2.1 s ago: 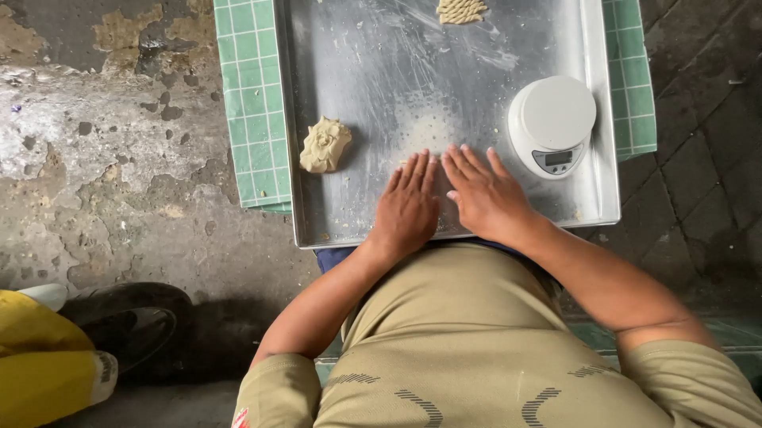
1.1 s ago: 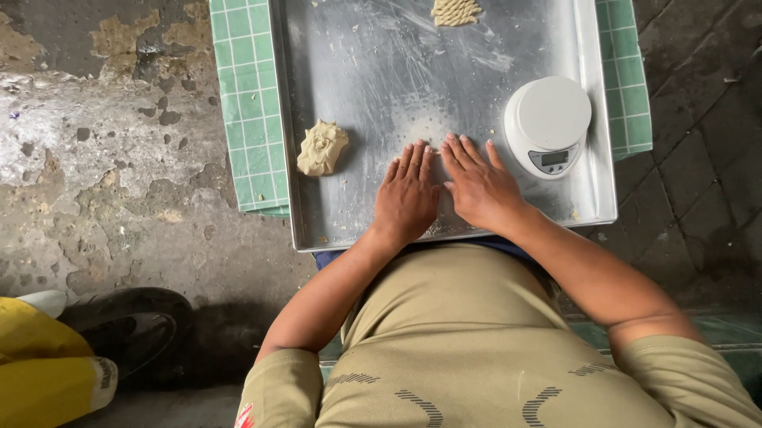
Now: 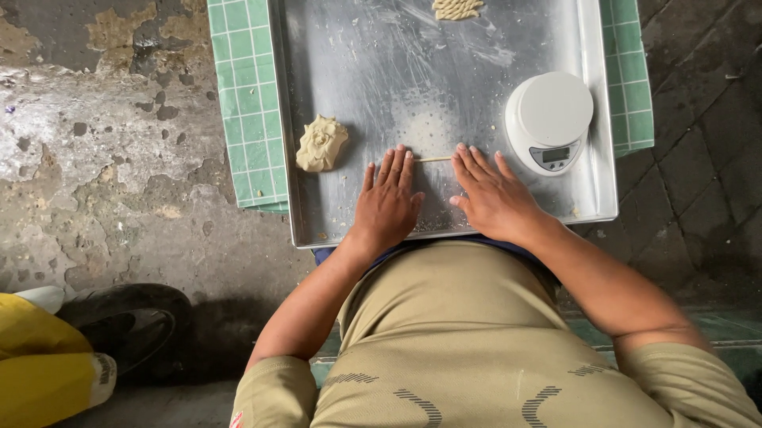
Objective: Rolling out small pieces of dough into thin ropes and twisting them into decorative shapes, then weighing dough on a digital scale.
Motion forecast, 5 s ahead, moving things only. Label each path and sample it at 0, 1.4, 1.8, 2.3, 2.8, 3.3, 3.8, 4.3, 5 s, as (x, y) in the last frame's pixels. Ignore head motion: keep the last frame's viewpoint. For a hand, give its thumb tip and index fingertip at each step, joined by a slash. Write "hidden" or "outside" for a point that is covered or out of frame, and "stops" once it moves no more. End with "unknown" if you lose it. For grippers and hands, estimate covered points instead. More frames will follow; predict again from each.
thin dough rope: (433, 158) (417, 139) (416, 142) (414, 140) (403, 126) (408, 127) (414, 128) (419, 129) (394, 126)
left hand: (420, 196)/(408, 156) (321, 161)/(288, 123) (315, 157)/(267, 131) stops
right hand: (452, 198)/(455, 159) (394, 161)/(393, 92) (394, 167)/(391, 98) (391, 158)/(391, 84) (387, 120)/(387, 56) (385, 132)/(387, 60) (386, 128)/(385, 56) (373, 157)/(369, 83) (370, 147)/(366, 69)

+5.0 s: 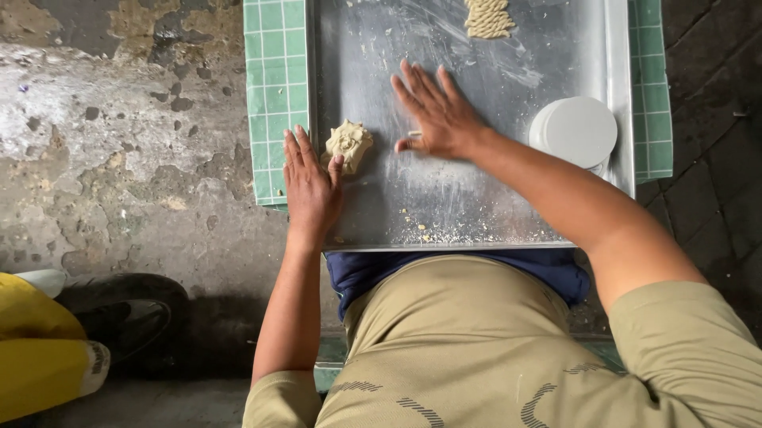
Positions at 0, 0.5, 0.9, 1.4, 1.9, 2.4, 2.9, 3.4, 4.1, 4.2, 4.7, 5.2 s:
thin dough rope: (419, 133) (436, 114) (419, 130) (419, 139) (457, 144) (464, 137) (446, 127) (441, 132) (432, 146) stops
right hand: (395, 152)/(395, 75) (404, 94)/(406, 24) (395, 149)/(391, 77) (395, 152)/(392, 82) (371, 157)/(368, 103) (376, 137)/(371, 89) (432, 80)/(439, 31) (414, 140)/(425, 81) (417, 190)/(422, 116) (422, 198)/(422, 124) (415, 195)/(421, 117) (414, 186)/(420, 110)

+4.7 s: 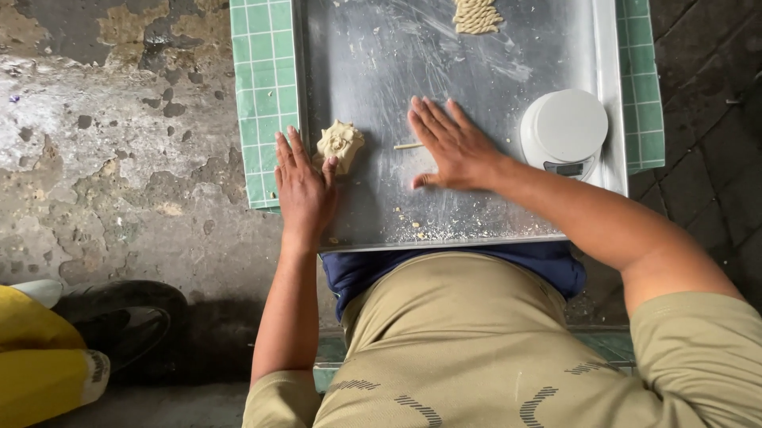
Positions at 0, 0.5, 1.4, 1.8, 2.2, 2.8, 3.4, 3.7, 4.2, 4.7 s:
thin dough rope: (421, 145) (421, 142) (414, 145) (433, 115) (433, 115) (431, 114) (426, 114) (428, 114) (412, 123) (417, 134)
left hand: (335, 157)/(288, 130) (334, 156)/(288, 129) (332, 156)/(288, 129) (331, 158)/(288, 128) (396, 144)/(378, 105) (405, 142)/(386, 106) (398, 134)/(382, 99) (390, 131)/(367, 90) (373, 144)/(349, 104) (375, 145)/(351, 105)
right hand: (407, 193)/(411, 115) (406, 184)/(409, 108) (402, 181)/(401, 112) (456, 59)/(455, 9) (467, 138)/(474, 105) (469, 138)/(470, 122) (463, 108)/(462, 115) (452, 73)/(448, 67) (401, 151)/(394, 93) (404, 167)/(395, 98)

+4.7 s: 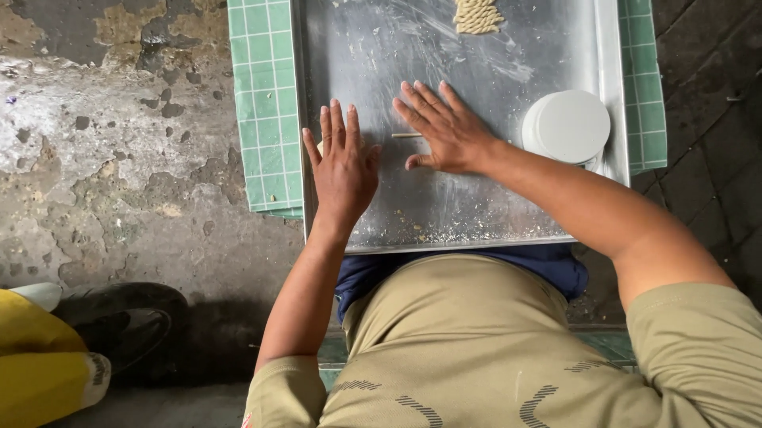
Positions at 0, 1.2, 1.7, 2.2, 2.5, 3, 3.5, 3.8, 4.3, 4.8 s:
thin dough rope: (418, 136) (432, 138) (438, 156) (437, 158) (436, 159) (437, 162) (439, 160) (441, 161) (440, 164) (438, 166)
left hand: (376, 147)/(352, 108) (423, 187)/(411, 145) (431, 205)/(420, 164) (437, 181)/(428, 140) (431, 201)/(431, 162) (432, 207)/(432, 167) (431, 199)/(430, 160) (430, 199)/(425, 160) (422, 209)/(412, 167) (407, 212)/(393, 172)
right hand: (405, 169)/(395, 100) (452, 181)/(454, 138) (450, 207)/(455, 163) (447, 179)/(438, 138) (449, 203)/(440, 163) (448, 205)/(444, 166) (450, 203)/(447, 164) (455, 204)/(454, 164) (461, 209)/(466, 168) (475, 217)/(481, 174)

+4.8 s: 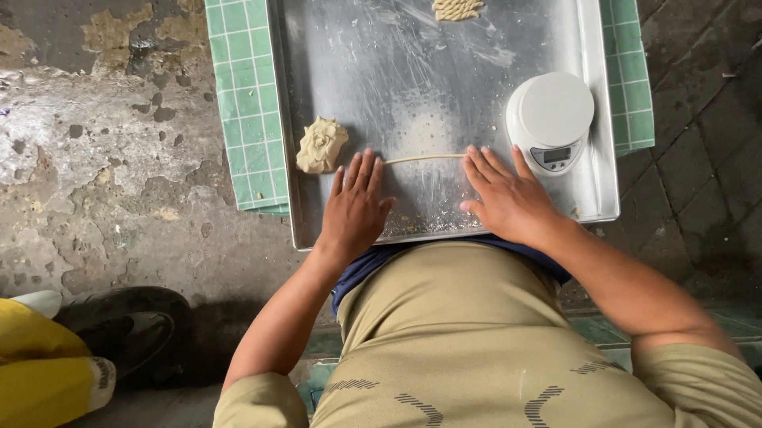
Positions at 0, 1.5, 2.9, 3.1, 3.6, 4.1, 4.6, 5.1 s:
thin dough rope: (424, 156) (431, 171) (436, 175) (436, 176) (437, 182) (438, 179) stops
left hand: (394, 203)/(378, 163) (387, 189)/(383, 186) (427, 193)/(428, 169) (422, 192)/(426, 168) (428, 179)/(433, 167) (429, 165)/(426, 172) (420, 172)/(417, 179) (423, 173)/(425, 170)
right hand: (462, 205)/(467, 162) (477, 177)/(479, 176) (441, 190)/(437, 186) (438, 192)/(436, 187) (446, 195)/(445, 192) (455, 179)/(453, 177) stops

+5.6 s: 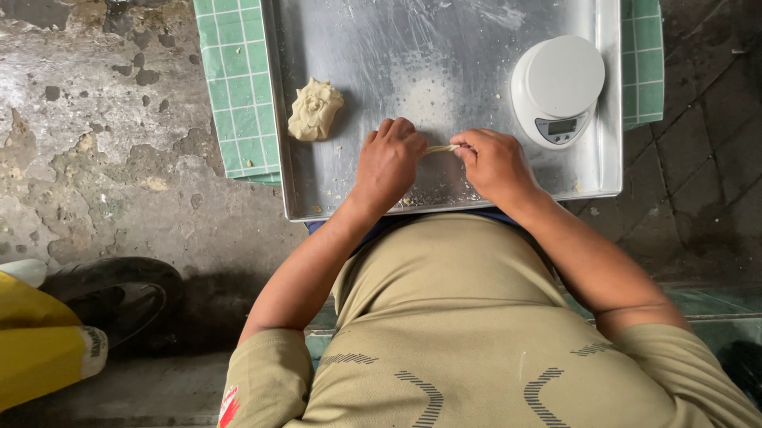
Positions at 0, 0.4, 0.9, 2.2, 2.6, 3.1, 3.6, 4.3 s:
left hand: (419, 149)/(419, 152) (423, 160)/(421, 161) (420, 164)/(416, 155) (420, 156)/(414, 155) (419, 159)/(410, 161) (419, 165)/(416, 164) (413, 137)/(412, 140) (412, 145)/(408, 145)

